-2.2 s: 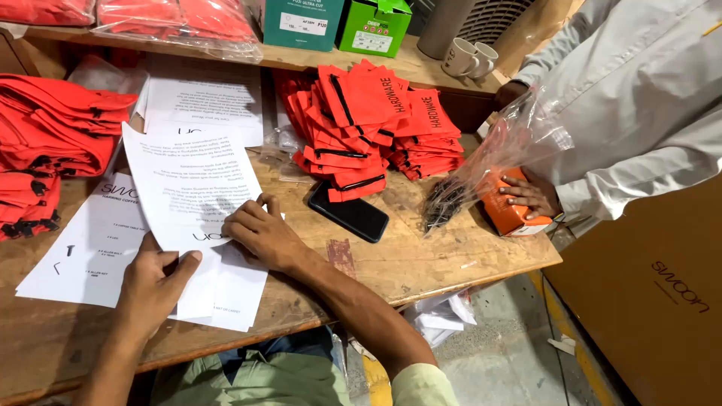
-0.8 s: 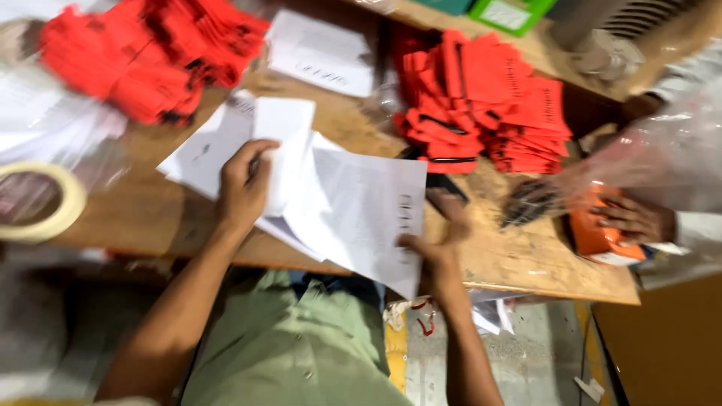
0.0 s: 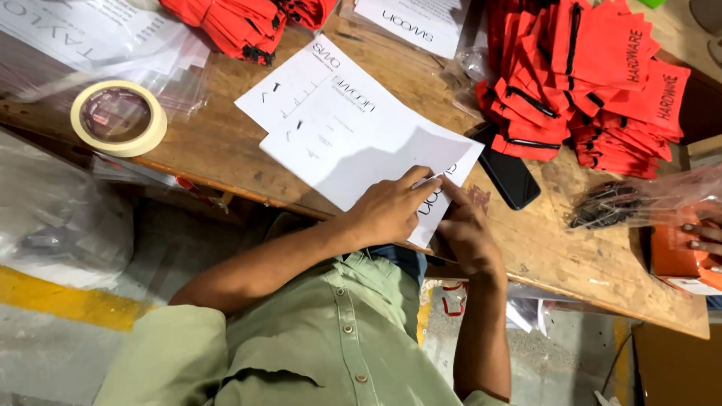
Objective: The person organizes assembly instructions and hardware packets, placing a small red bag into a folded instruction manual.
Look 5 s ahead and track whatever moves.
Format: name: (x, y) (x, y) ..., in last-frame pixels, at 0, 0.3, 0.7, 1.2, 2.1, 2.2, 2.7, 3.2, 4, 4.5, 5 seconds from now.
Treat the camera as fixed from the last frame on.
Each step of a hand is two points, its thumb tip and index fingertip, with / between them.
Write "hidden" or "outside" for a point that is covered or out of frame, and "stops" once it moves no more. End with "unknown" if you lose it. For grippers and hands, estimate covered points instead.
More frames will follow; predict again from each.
white printed text sheet: (434, 201) (431, 166) (425, 112) (398, 90) hidden hidden hidden hidden hidden hidden hidden
white Swoon assembly instruction manual: (361, 152) (372, 169) (408, 162) (397, 168) (381, 176) (380, 176) (381, 172) (390, 155) (356, 148) stops
left hand: (410, 214)/(433, 182) (427, 233)/(440, 226) (355, 125)/(356, 58) (348, 131)/(330, 36) (334, 109)/(342, 85) (333, 109)/(343, 86) (333, 103)/(341, 80) (318, 91)/(320, 73) (315, 85)/(327, 76) (313, 75)/(328, 80) (319, 73)/(336, 79)
right hand: (449, 220)/(441, 189) (447, 186)/(438, 195) (494, 189)/(499, 181) (478, 171)/(482, 167) (426, 248)/(473, 194) (422, 243)/(471, 192) (419, 235)/(468, 186) (439, 177)/(440, 166) (347, 220)/(345, 173) (351, 221)/(343, 176) (361, 221)/(339, 176)

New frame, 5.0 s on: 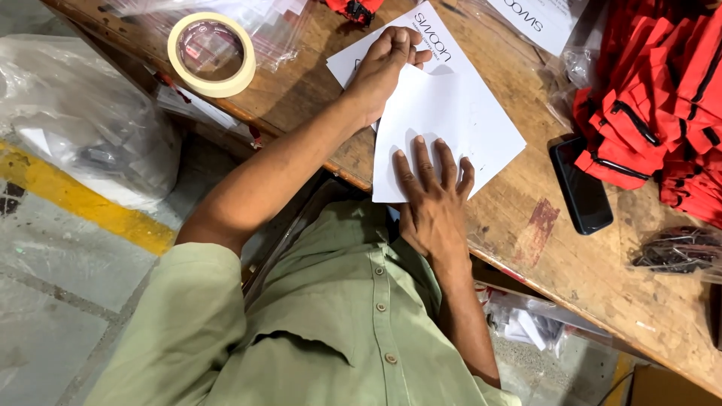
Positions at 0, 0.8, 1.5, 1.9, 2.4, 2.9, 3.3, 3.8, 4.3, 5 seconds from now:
white Swoon assembly instruction manual: (420, 130) (421, 139) (410, 148) (421, 149) (422, 147) (427, 150) (417, 150) (413, 148) (402, 166) (419, 148)
left hand: (404, 33)/(419, 43) (407, 60)/(413, 31) (392, 76)/(412, 31) (411, 66)/(416, 34) (403, 65)/(406, 35) (406, 66)/(413, 33) (404, 66)/(415, 29) (402, 64)/(411, 27) (404, 63)/(412, 30) (407, 60)/(413, 27)
right hand: (410, 203)/(400, 152) (445, 124)/(450, 98) (414, 123)/(455, 83) (436, 128)/(471, 93) (437, 190)/(469, 156) (434, 234)/(471, 205) (431, 172)/(465, 150) (418, 110)/(461, 82) (380, 124)/(412, 77) (450, 121)/(467, 84)

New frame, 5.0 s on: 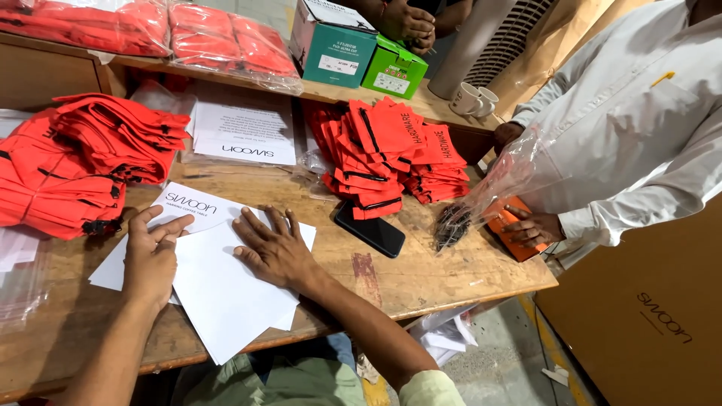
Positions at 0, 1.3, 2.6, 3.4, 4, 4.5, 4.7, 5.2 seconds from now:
white Swoon assembly instruction manual: (231, 288) (237, 287) (225, 248) (224, 248) (211, 250) (221, 240) stops
left hand: (172, 235)/(161, 210) (193, 223)/(178, 185) (226, 290)/(216, 269) (225, 285)/(221, 271) (204, 282)/(245, 231) (209, 273)/(263, 245) (212, 270)/(263, 248) (220, 263)/(263, 250)
right hand: (236, 255)/(235, 220) (291, 273)/(292, 257) (268, 272)/(238, 256) (261, 278)/(229, 269) (268, 266)/(274, 218) (288, 281)/(267, 261) (281, 275)/(268, 258) (279, 271)/(269, 253)

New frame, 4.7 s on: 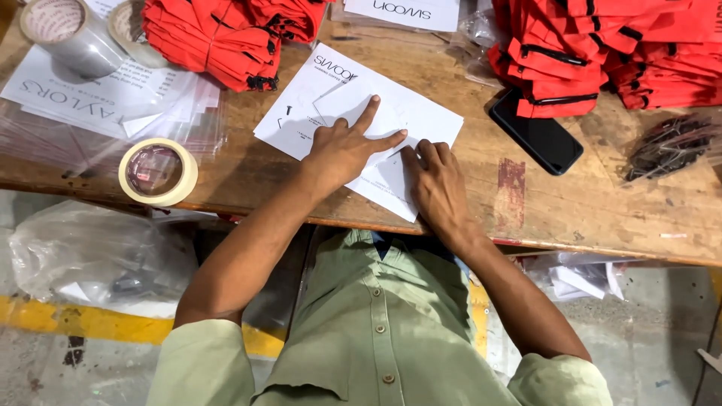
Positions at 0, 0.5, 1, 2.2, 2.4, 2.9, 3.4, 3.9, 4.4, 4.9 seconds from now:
white Swoon assembly instruction manual: (363, 116) (362, 117) (362, 122) (348, 110) (350, 114) (295, 77) (394, 128) (458, 91) (426, 106) (422, 96)
red HARDWARE zip pouch: hidden hidden hidden hidden outside (375, 45) (328, 110) (353, 113) (363, 134) (354, 132)
left hand: (353, 147)/(405, 135) (361, 142)/(404, 137) (343, 111)/(370, 83) (337, 109)/(314, 54) (333, 113)/(318, 54) (287, 89)/(245, 57) (377, 113)/(351, 47) (418, 128)/(413, 124) (400, 133)/(402, 135) (399, 162)/(384, 139)
right hand: (418, 169)/(407, 147) (416, 164)/(410, 142) (383, 126)/(382, 113) outside outside (424, 52)/(436, 20) (437, 99)/(452, 62) (468, 113)/(465, 101) (432, 114)/(425, 129) (425, 115)/(425, 113)

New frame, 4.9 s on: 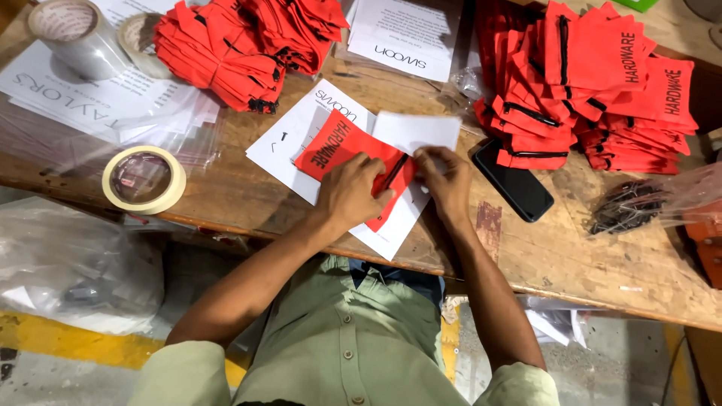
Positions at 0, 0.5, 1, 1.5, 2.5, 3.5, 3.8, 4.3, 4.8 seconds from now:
white Swoon assembly instruction manual: (417, 138) (435, 191) (429, 195) (414, 199) (404, 199) (396, 200) (391, 195) (394, 198) (397, 201)
red HARDWARE zip pouch: (352, 164) (345, 161) (343, 158) (342, 156) (346, 144) (339, 140) (339, 133) (345, 131) (347, 132)
left hand: (393, 196)/(380, 173) (383, 180)/(379, 173) (386, 176)/(382, 172) (384, 175)/(381, 170) (383, 164)/(377, 159) (379, 166)/(380, 156) (374, 167)/(371, 162) (379, 167)/(368, 163) (381, 179)/(375, 165)
right hand: (419, 155)/(419, 153) (423, 211)/(435, 197) (419, 213)/(417, 203) (403, 220)/(417, 194) (406, 156)/(408, 151) (391, 153)/(404, 154) (391, 147)/(401, 149) (398, 150)/(399, 142) (403, 154)/(401, 142)

